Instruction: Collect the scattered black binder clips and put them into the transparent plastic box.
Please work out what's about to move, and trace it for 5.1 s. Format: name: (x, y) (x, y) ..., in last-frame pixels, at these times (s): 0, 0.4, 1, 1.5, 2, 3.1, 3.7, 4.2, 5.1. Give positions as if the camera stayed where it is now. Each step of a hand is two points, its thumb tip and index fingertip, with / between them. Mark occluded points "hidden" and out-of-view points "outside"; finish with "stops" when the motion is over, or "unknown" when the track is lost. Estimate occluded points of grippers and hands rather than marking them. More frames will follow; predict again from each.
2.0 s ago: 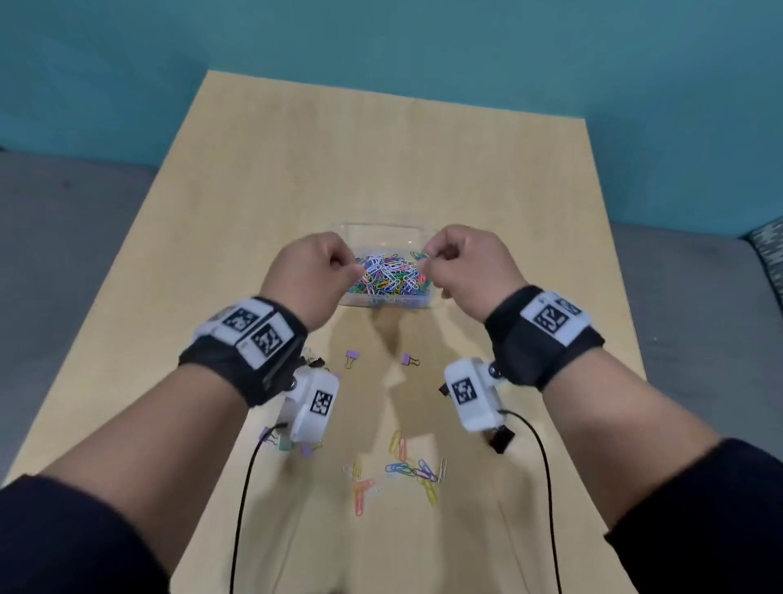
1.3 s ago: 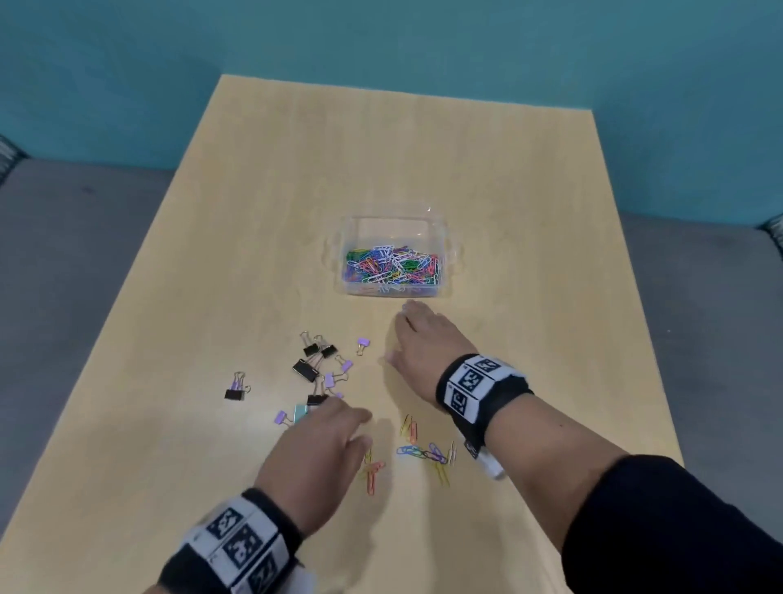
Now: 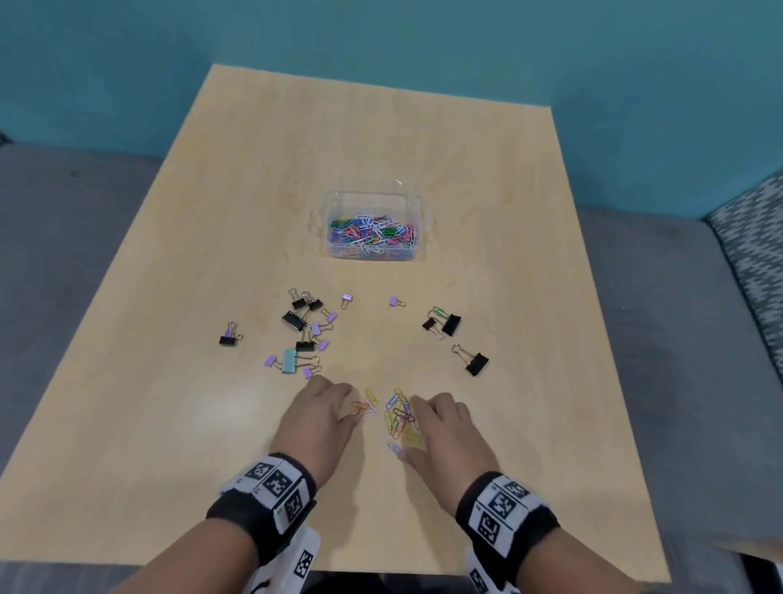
bunch of colored paper clips: (395, 414) (392, 405) (390, 402) (389, 399) (389, 399) (387, 415) stops
left hand: (359, 414)/(355, 393) (370, 418)/(368, 389) (371, 401)/(370, 405) (361, 382)/(364, 380) (351, 199)/(353, 192) (359, 429)/(364, 397) (354, 408)/(359, 406) (361, 408)/(370, 403) (372, 430)/(378, 437)
right hand: (399, 449)/(409, 407) (399, 424)/(410, 397) (419, 422)/(408, 410) (416, 383)/(415, 386) (398, 198)/(402, 199) (414, 431)/(419, 412) (423, 414)/(412, 409) (419, 418)/(406, 406) (410, 411)/(407, 412)

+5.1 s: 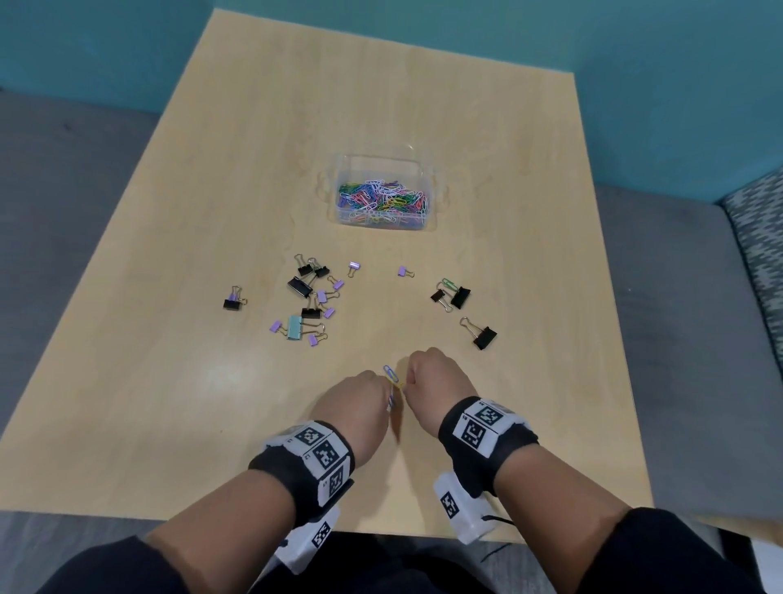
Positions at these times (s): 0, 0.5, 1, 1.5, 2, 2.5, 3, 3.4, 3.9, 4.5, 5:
bunch of colored paper clips: (391, 381) (390, 378) (390, 386) (392, 378) (392, 376) (389, 371) (411, 342) (430, 317) hidden hidden hidden
left hand: (377, 399)/(383, 405) (370, 422)/(382, 414) (353, 360)/(360, 354) (380, 371)/(377, 373) (361, 363)/(364, 354) (381, 373)/(382, 365) (385, 369)/(378, 372) (339, 286)/(348, 272) (378, 151)/(384, 145) (349, 355)/(355, 351) (347, 411)/(356, 408)
right hand: (416, 381)/(412, 382) (422, 394)/(413, 385) (420, 385)/(420, 382) (408, 388)/(406, 389) (443, 382)/(430, 366) (408, 382)/(409, 379) (417, 385)/(396, 380) (425, 309)/(414, 299) (414, 154)/(415, 164) (458, 276)/(451, 279) (456, 275)/(445, 269)

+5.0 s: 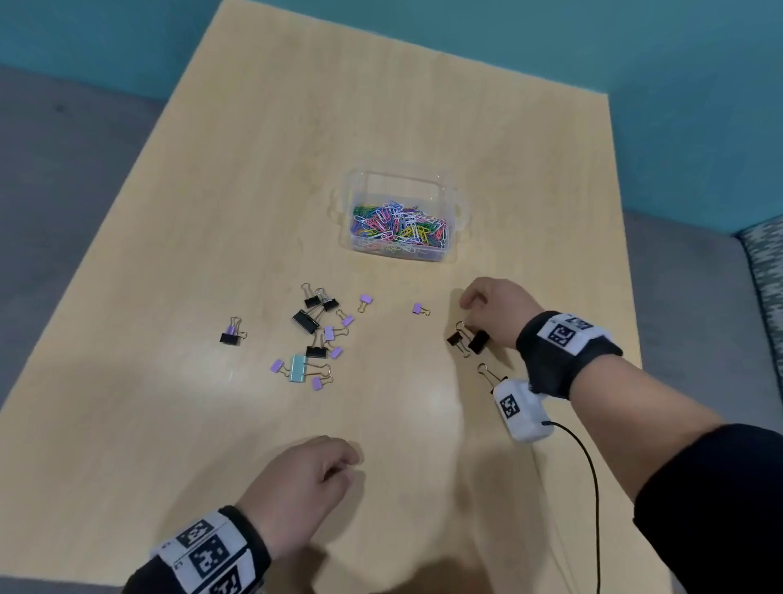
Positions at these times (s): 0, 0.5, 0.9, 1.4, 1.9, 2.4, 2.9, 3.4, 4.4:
large black binder clip: (493, 380) (493, 380) (500, 378) (522, 390) (520, 378) (519, 366) (518, 354) hidden hidden
medium black binder clip: (478, 342) (478, 342) (478, 342) (478, 342) (482, 340) (489, 344) (444, 362) (450, 351) (462, 331)
small black binder clip: (455, 338) (455, 338) (455, 338) (455, 338) (455, 338) (455, 338) (455, 338) (438, 338) hidden
left hand: (351, 473)/(363, 474) (342, 451)/(353, 448) (240, 331)/(216, 317) (210, 336)/(214, 333) (254, 333)/(231, 338) (230, 347)/(246, 345) (284, 369)/(280, 358) (276, 380)/(267, 378) (318, 370)/(292, 366)
right hand: (476, 318)/(464, 309) (458, 215)/(459, 208) (485, 390)/(501, 360) (518, 381)/(518, 384) (470, 347)/(486, 327) (469, 347)/(499, 338) (518, 349)/(505, 346) (427, 338)/(451, 334) (450, 338)/(471, 330)

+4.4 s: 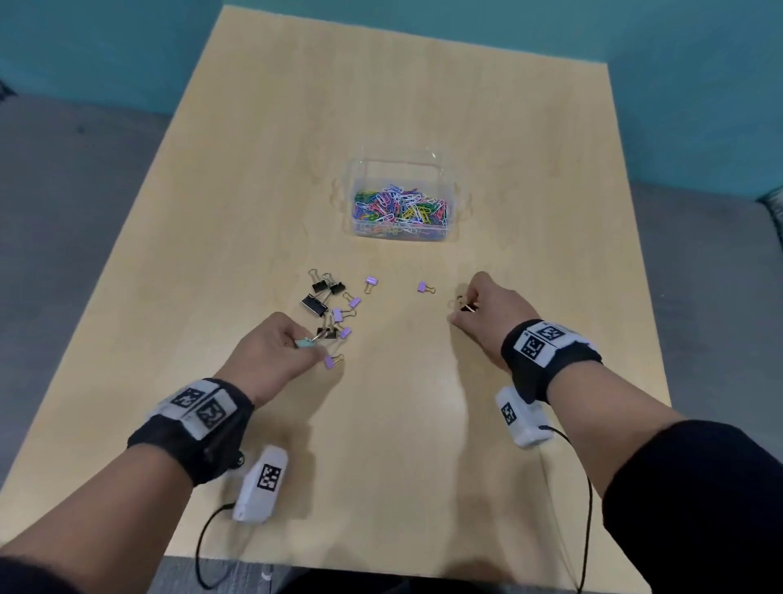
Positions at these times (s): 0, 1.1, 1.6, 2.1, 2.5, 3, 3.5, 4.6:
medium black binder clip: (467, 306) hidden (409, 174) stops
teal binder clip: (306, 343) (398, 153) (389, 162) stops
small purple binder clip: (423, 287) (423, 287) (423, 287) (427, 287) (411, 280) (401, 276) (391, 273) hidden
left hand: (327, 348)/(303, 345) (385, 145)/(397, 142) (296, 230)/(307, 222) (324, 283)/(316, 271) (308, 283)/(315, 277) (274, 292)/(276, 281) (310, 310)/(293, 302) (325, 319)/(300, 311)
right hand: (456, 313)/(476, 304) (412, 138)/(418, 139) (427, 262)/(426, 253) (428, 289)/(430, 285) (401, 265)/(394, 267) (375, 282)/(375, 275) (379, 258)/(379, 258) (348, 284)/(367, 285)

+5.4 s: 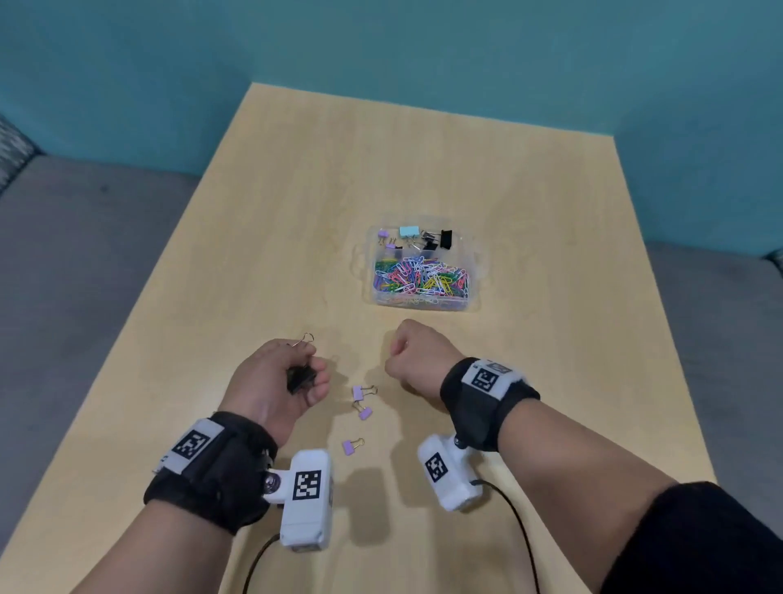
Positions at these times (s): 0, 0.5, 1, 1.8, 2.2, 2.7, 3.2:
large black binder clip: (300, 377) (409, 219) (392, 234) stops
left hand: (306, 357)/(311, 351) (402, 211)/(412, 207) (347, 309)/(351, 311) (329, 449)/(339, 443) (341, 421)/(342, 419) (392, 412)/(375, 410) (360, 312)/(377, 307)
right hand: (398, 365)/(394, 358) (458, 231)/(452, 231) (425, 280)/(421, 282) (379, 397)/(364, 396) (375, 390)/(357, 376) (403, 353)/(398, 343) (434, 367)/(413, 339)

